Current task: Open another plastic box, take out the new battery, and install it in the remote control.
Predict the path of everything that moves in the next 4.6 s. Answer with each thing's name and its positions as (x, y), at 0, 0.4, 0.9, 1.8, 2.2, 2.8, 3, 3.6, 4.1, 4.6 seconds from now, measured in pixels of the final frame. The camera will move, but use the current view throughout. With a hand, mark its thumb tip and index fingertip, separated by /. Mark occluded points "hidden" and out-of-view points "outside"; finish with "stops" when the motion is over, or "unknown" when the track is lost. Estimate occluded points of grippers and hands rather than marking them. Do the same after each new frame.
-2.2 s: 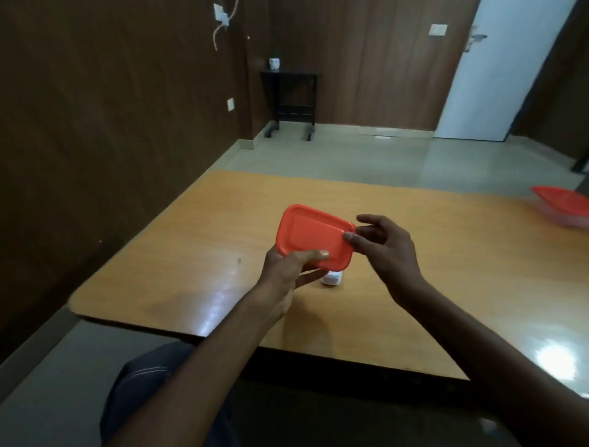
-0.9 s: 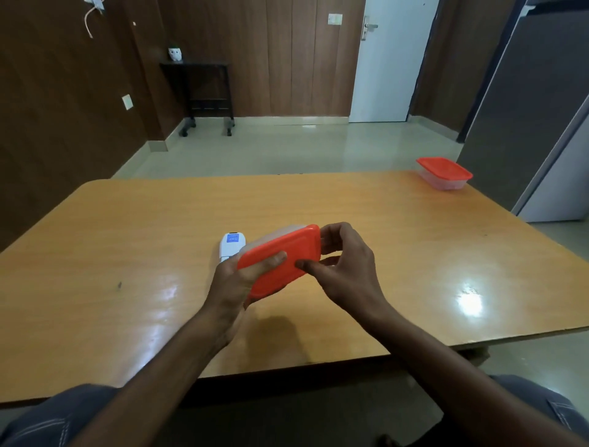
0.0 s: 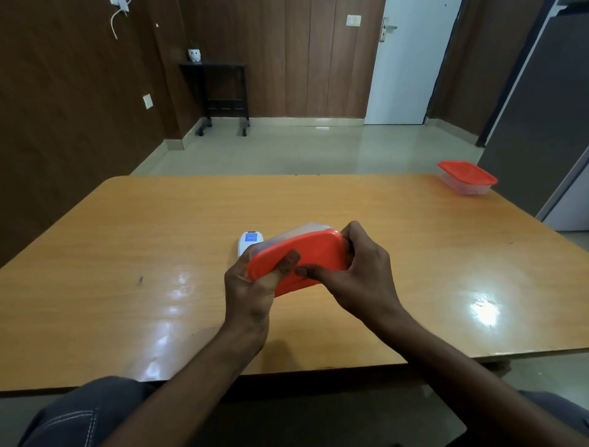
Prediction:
small red plastic lid: (299, 260) (307, 269) (317, 274) (368, 243) stops
small clear plastic box: (293, 239) (292, 256) (301, 249) (311, 278) (328, 286) (366, 288) (360, 288) stops
white remote control: (249, 248) (249, 248) (249, 248) (249, 248) (249, 248) (249, 248) (249, 248) (249, 248) (247, 261) (247, 261)
green battery: hidden hidden hidden (319, 289) (335, 291) hidden hidden hidden (279, 274) (281, 276)
green battery: hidden hidden hidden (323, 287) (340, 289) (348, 290) (351, 291) (359, 293) (349, 290) (339, 288)
left hand: (297, 256)/(284, 237) (287, 231)/(308, 248) (299, 245)/(308, 229) (288, 248)/(314, 249) (307, 265)/(315, 255) (356, 319)/(344, 274) (356, 322)/(345, 275) (299, 291)/(297, 269) (256, 282)/(244, 263) (254, 281)/(243, 270)
right hand: (299, 269)/(335, 249) (321, 268)/(337, 236) (312, 281)/(333, 230) (371, 270)/(357, 251) (349, 267)/(338, 261) (378, 283)/(383, 278) (380, 284)/(375, 276) (330, 260)/(335, 257) (283, 260)/(284, 259) (350, 270)/(345, 280)

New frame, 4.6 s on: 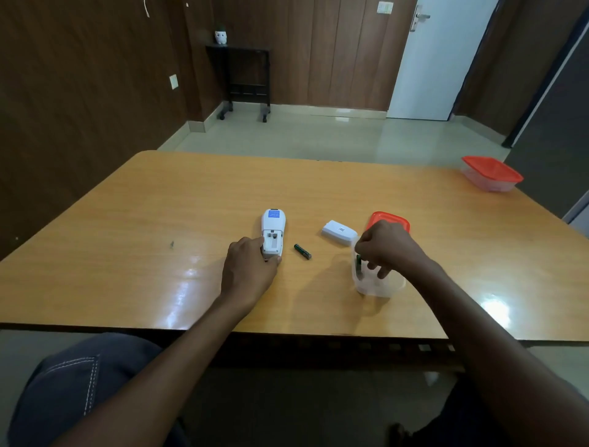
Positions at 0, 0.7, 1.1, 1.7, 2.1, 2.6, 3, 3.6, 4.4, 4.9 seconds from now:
white battery cover: (340, 232) (340, 232) (340, 232) (340, 232) (340, 232) (340, 232) (340, 232) (340, 232) (340, 232) (313, 236)
green battery: (302, 251) (302, 251) (302, 251) hidden hidden hidden hidden hidden (267, 242) (268, 241)
green battery: (358, 265) (326, 250) (306, 242) (270, 239) (269, 247) (270, 240) stops
left hand: (277, 253)/(267, 242) (277, 253)/(265, 238) (278, 252)/(265, 235) (275, 249)/(267, 239) (273, 250)/(268, 240) (276, 248)/(263, 233) (276, 248)/(267, 236) (276, 251)/(261, 230) (273, 251)/(269, 245) (276, 253)/(266, 238)
right hand: (369, 250)/(363, 259) (378, 253)/(369, 252) (306, 232)/(305, 227) (277, 231)/(275, 229) (277, 247)/(271, 245) (276, 241)/(272, 236) (284, 239)/(274, 236) (290, 225)/(284, 220) (267, 229)/(269, 229) (311, 227)/(312, 218)

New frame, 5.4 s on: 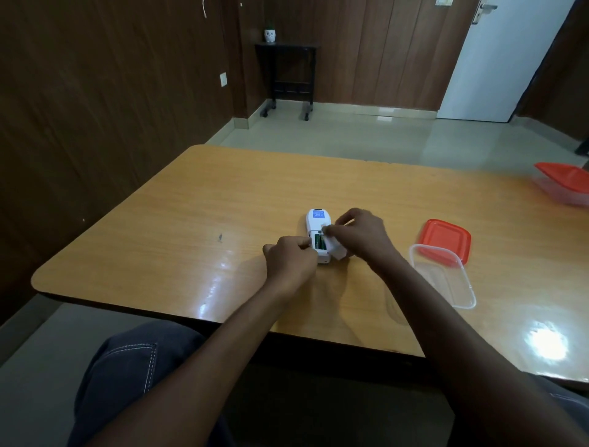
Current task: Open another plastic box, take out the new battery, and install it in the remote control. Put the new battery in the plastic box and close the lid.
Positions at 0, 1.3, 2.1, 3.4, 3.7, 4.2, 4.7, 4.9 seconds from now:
white remote control: (319, 235) (323, 212) (364, 222) (299, 235) (330, 231) (381, 210) (393, 206) (393, 204)
white battery cover: (334, 242) (327, 230) (361, 241) hidden hidden hidden hidden hidden
left hand: (307, 248)/(312, 238) (325, 224)/(319, 211) (356, 234)/(360, 215) (283, 250)/(293, 242) (313, 244)/(324, 235) (372, 213)/(385, 210) (381, 208)/(394, 208) (394, 218)/(399, 213)
right hand: (325, 227)/(335, 227) (316, 262)/(330, 198) (332, 271)/(348, 207) (291, 259)/(307, 229) (323, 251)/(340, 254) (380, 222)/(395, 215) (398, 212)/(408, 207) (457, 227)/(457, 230)

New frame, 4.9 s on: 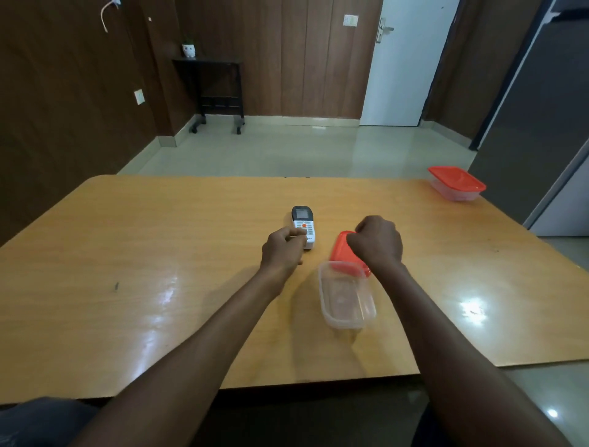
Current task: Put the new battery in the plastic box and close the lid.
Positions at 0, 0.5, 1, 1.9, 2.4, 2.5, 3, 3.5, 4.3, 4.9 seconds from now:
small red plastic lid: (350, 253) (351, 251) (354, 227) (345, 292) (293, 286) (284, 287) (277, 278) (263, 292) (256, 281) (252, 290)
small clear plastic box: (346, 295) (346, 295) (346, 295) (348, 314) hidden hidden hidden hidden hidden hidden
left hand: (301, 239)/(307, 233) (339, 217)/(344, 243) (332, 207)/(328, 213) (329, 290)/(317, 271) (269, 284)/(263, 264) (259, 285)/(252, 266) (251, 268)/(245, 249) (236, 244)/(256, 255) (210, 254)/(232, 263) (219, 245)/(230, 272)
right hand: (359, 240)/(360, 242) (377, 253)/(377, 258) (378, 231)/(369, 219) (370, 290)/(367, 274) (316, 285)/(311, 264) (307, 283)/(302, 264) (297, 245)/(295, 239) (281, 250)/(282, 246) (265, 246)/(282, 249) (262, 246)/(268, 282)

